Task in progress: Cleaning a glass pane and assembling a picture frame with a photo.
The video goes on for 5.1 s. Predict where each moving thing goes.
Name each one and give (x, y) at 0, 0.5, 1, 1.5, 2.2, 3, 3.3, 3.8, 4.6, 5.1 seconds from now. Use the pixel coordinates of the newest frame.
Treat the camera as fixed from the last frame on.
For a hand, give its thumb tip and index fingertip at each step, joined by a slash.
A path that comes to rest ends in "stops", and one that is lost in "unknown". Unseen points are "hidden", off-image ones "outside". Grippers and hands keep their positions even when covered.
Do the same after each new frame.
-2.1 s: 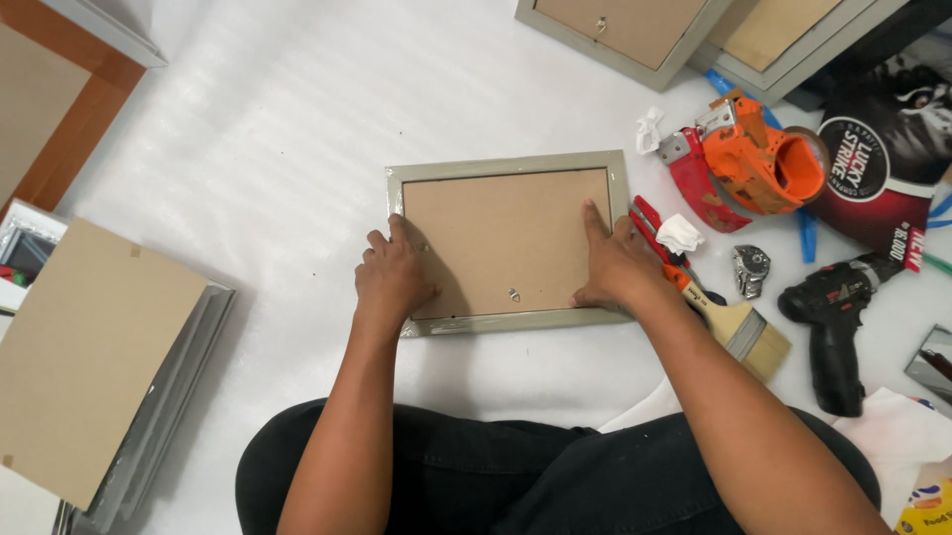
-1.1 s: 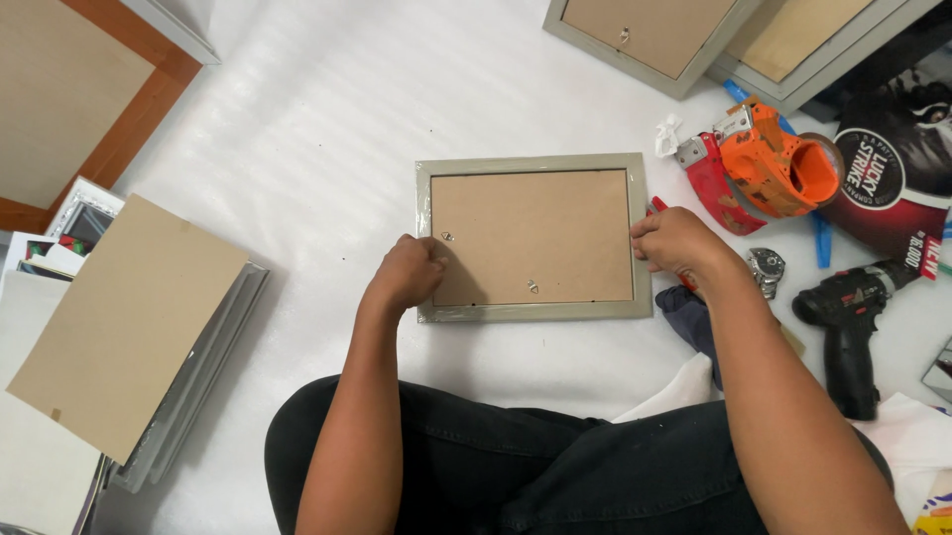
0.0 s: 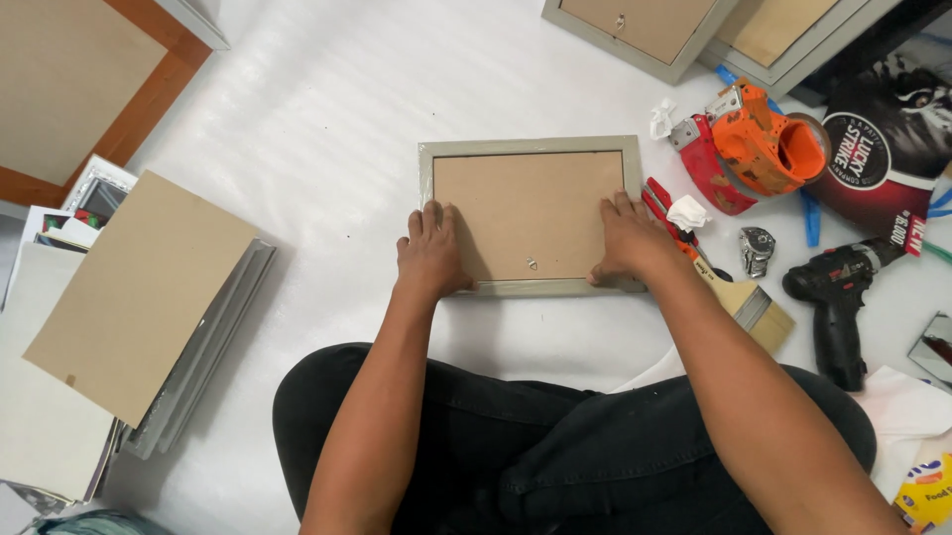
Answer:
paintbrush with orange-tipped handle: (739, 300) (739, 300) (739, 300) (739, 300) (739, 300) (739, 300) (739, 300) (739, 300) (742, 316) (509, 241)
left hand: (470, 289)/(449, 210) (471, 287)/(452, 208) (470, 283)/(456, 206) (476, 259)/(453, 198) (473, 226)/(455, 163) (469, 225)/(459, 158) (468, 224)/(459, 160) (470, 219)/(455, 148) (425, 221)/(397, 196) (433, 267)/(418, 252)
right hand: (592, 281)/(606, 205) (593, 279)/(605, 206) (594, 280)/(605, 207) (605, 260)/(611, 197) (581, 235)/(594, 157) (581, 231)/(593, 156) (581, 230)/(592, 157) (585, 220)/(604, 147) (716, 289)/(744, 283) (538, 238)/(541, 223)

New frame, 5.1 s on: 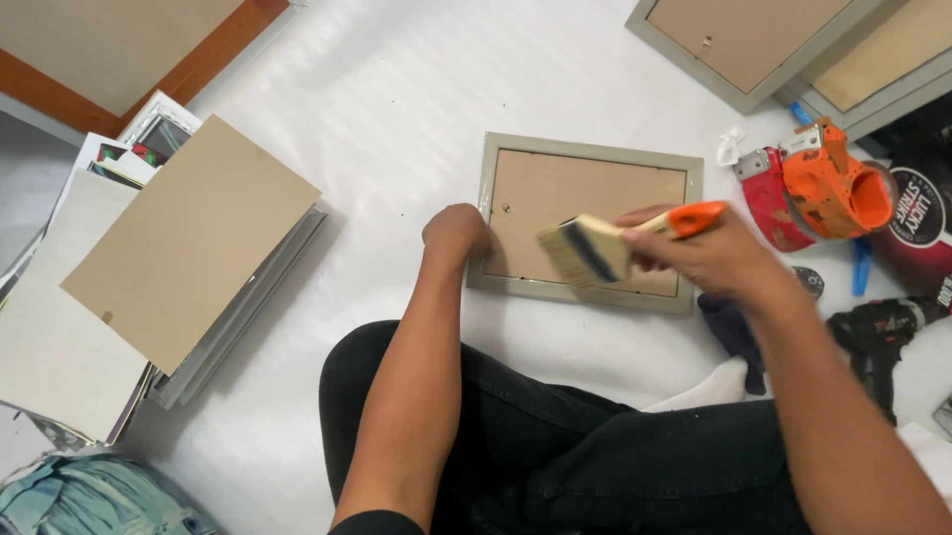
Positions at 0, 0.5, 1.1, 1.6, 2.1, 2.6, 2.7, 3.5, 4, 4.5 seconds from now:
paintbrush with orange-tipped handle: (617, 241) (661, 260) (740, 265) (750, 177) (728, 155) (521, 146) (512, 130) (725, 207) (747, 175) (656, 210)
left hand: (488, 256)/(471, 239) (490, 253)/(473, 242) (495, 252)/(472, 242) (493, 252)/(474, 231) (488, 239)/(467, 223) (468, 218)/(466, 209) (467, 218)/(465, 208) (492, 217)/(475, 218) (503, 218)/(478, 215) (513, 219)/(484, 214)
right hand: (630, 243)/(629, 228) (671, 269)/(662, 254) (741, 249)/(769, 281) (759, 177)/(769, 202) (730, 175)/(733, 158) (541, 156)/(543, 156) (529, 145)/(531, 150) (729, 216)/(729, 209) (719, 184)/(731, 191) (627, 231)/(622, 220)

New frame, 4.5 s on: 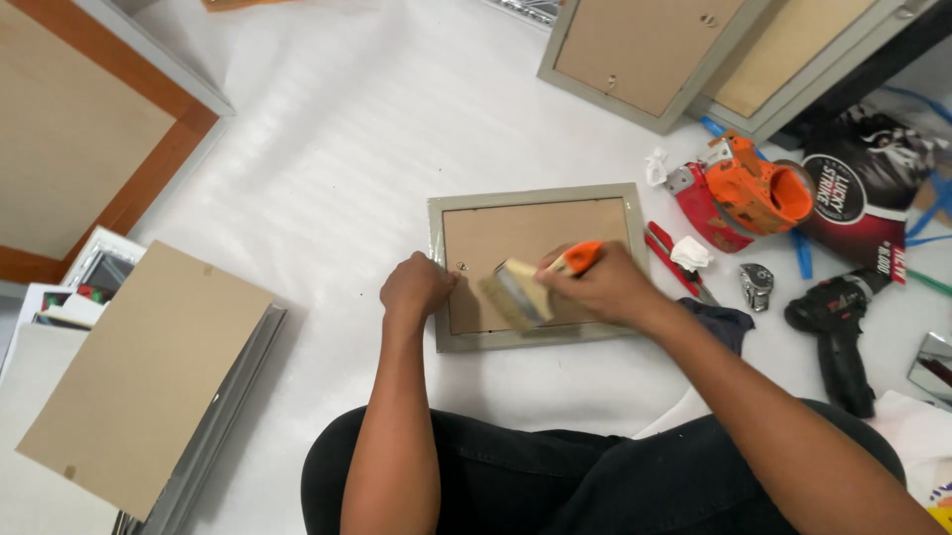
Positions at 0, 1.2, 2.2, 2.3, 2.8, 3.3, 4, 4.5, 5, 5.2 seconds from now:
white picture frame with brown backing: (540, 266) (544, 264) (546, 267) (548, 267) (543, 264) (544, 263) (607, 236) (600, 230) (558, 207) (564, 207)
paintbrush with orange-tipped handle: (534, 285) (863, 411) stops
dark blue cloth: (720, 324) (697, 339) (699, 330) (701, 331) (670, 319) (684, 308) (786, 317) (778, 316) (683, 331) (636, 377)
left hand: (455, 282)/(429, 280) (464, 273)/(428, 270) (460, 278)/(431, 271) (460, 278)/(431, 271) (451, 285)/(430, 282) (449, 286)/(431, 286) (503, 281)/(485, 277) (537, 269)/(489, 233) (702, 380)/(632, 215) (666, 339)/(621, 211)
right hand: (554, 279)/(549, 268) (697, 355)/(683, 308) (657, 280)/(656, 273) (664, 279)/(672, 254) (645, 273)/(651, 271) (647, 259)/(667, 258) (754, 252)/(756, 234) (762, 235)/(734, 216) (686, 238)/(641, 221) (604, 264)/(580, 236)

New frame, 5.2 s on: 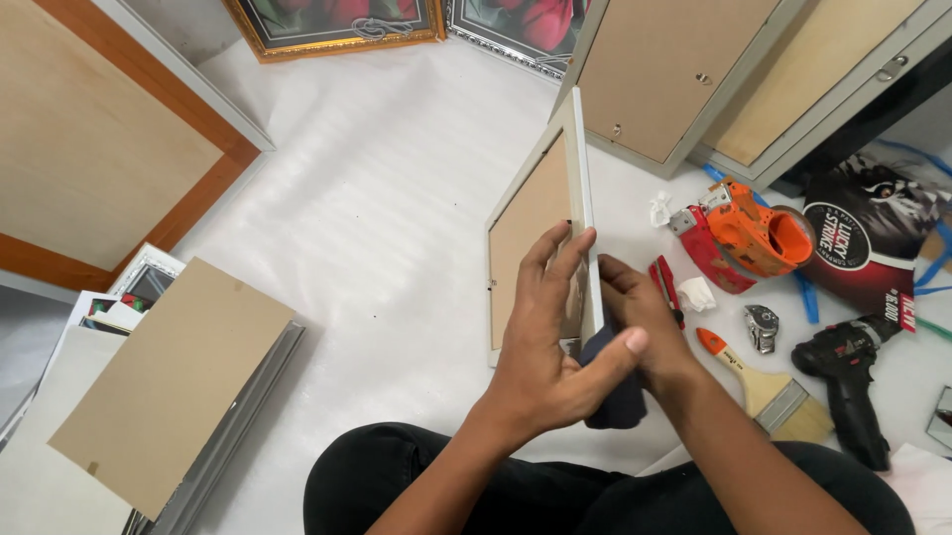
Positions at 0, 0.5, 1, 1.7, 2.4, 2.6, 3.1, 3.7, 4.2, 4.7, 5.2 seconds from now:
white picture frame with brown backing: (544, 226) (541, 211) (541, 208) (528, 210) (502, 211) (498, 208) (502, 208) (502, 201) (504, 212) (501, 215) (493, 206)
dark blue cloth: (616, 386) (583, 319) (592, 338) (627, 282) (566, 249) (551, 241) (522, 226) (486, 207) (501, 377) (511, 372) (503, 206)
left hand: (632, 342)/(593, 231) (588, 328)/(568, 222) (569, 318)/(559, 226) (559, 297)/(547, 228) (528, 309)/(528, 237) (522, 303)/(522, 236) (530, 313)/(531, 239) (511, 326)/(520, 254) (510, 317)/(515, 251) (509, 318)/(513, 250) (503, 323)/(502, 246)
right hand: (592, 288)/(571, 262) (583, 277)/(567, 280) (560, 279)/(556, 301) (642, 205)/(593, 257) (558, 273)/(534, 285) (547, 274)/(528, 276) (521, 242)/(510, 214) (498, 217)/(489, 224) (509, 343)/(487, 346) (517, 333)/(491, 331) (506, 225)/(501, 220)

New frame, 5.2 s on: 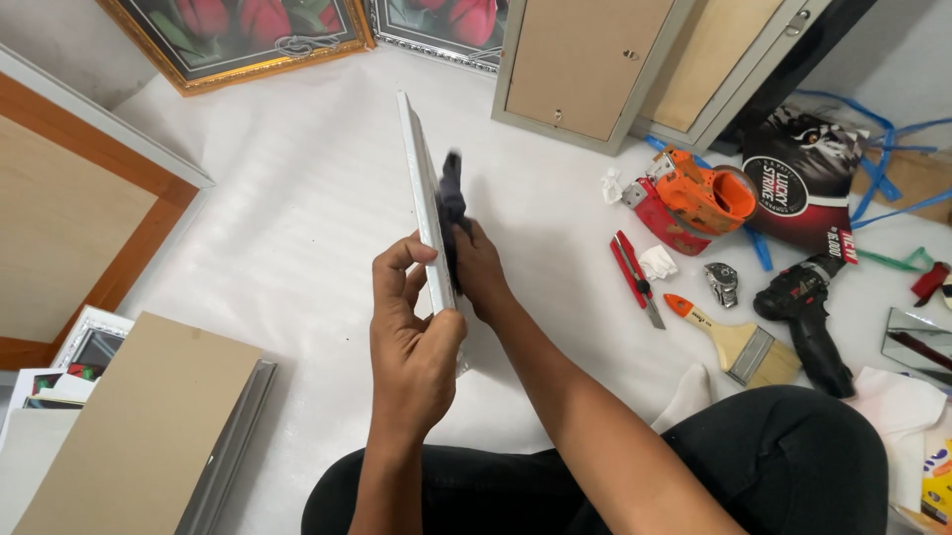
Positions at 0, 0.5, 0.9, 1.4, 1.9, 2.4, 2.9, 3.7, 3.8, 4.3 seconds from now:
white picture frame with brown backing: (427, 215) (437, 219) (438, 218) (436, 208) (441, 219) (503, 235) (617, 359) (624, 122) (613, 96) (583, 89)
dark blue cloth: (451, 208) (483, 330) (469, 226) (462, 242) (555, 408) (586, 398) stops
left hand: (458, 331)/(443, 254) (463, 326)/(450, 257) (457, 312)/(451, 250) (463, 323)/(450, 253) (467, 326)/(453, 257) (489, 369)/(505, 292) (523, 459)/(595, 398) (445, 257)/(439, 234) (454, 260)/(446, 235) (478, 266)/(467, 234)
right hand: (455, 227)/(451, 223) (486, 346)/(466, 348) (473, 253)/(445, 241) (458, 272)/(444, 268) (562, 377)/(558, 357) (538, 281)/(548, 220) (631, 388)/(598, 367) (671, 90)/(686, 87) (653, 71)/(672, 74) (607, 61)/(626, 66)

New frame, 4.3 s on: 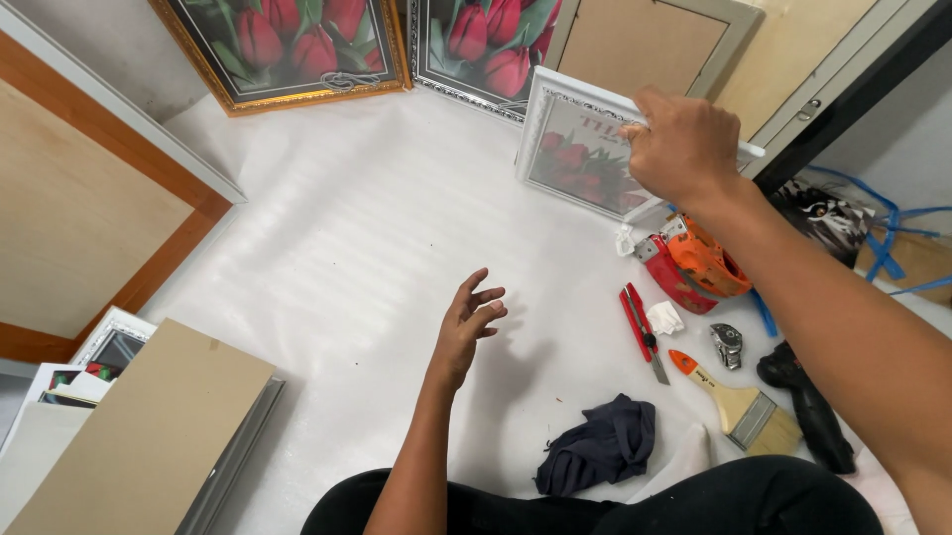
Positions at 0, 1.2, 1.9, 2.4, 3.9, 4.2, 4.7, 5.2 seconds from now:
white picture frame with brown backing: (613, 152) (617, 93) (494, 184) stops
brown backing board sheet: (152, 437) (152, 437) (152, 437) (152, 437) (129, 441) stops
left hand: (499, 305)/(488, 272) (521, 321)/(513, 300) (480, 285)/(458, 277) (214, 450)/(114, 442) outside/(76, 528) outside/(78, 527) outside/(77, 523) outside/(91, 518)
right hand: (633, 124)/(651, 131) (639, 36)/(652, 18) (558, 108)/(565, 53) (269, 364)/(272, 339) (186, 422)/(216, 391) (173, 436)/(203, 394) (126, 467)/(166, 418) (178, 467)/(189, 461)

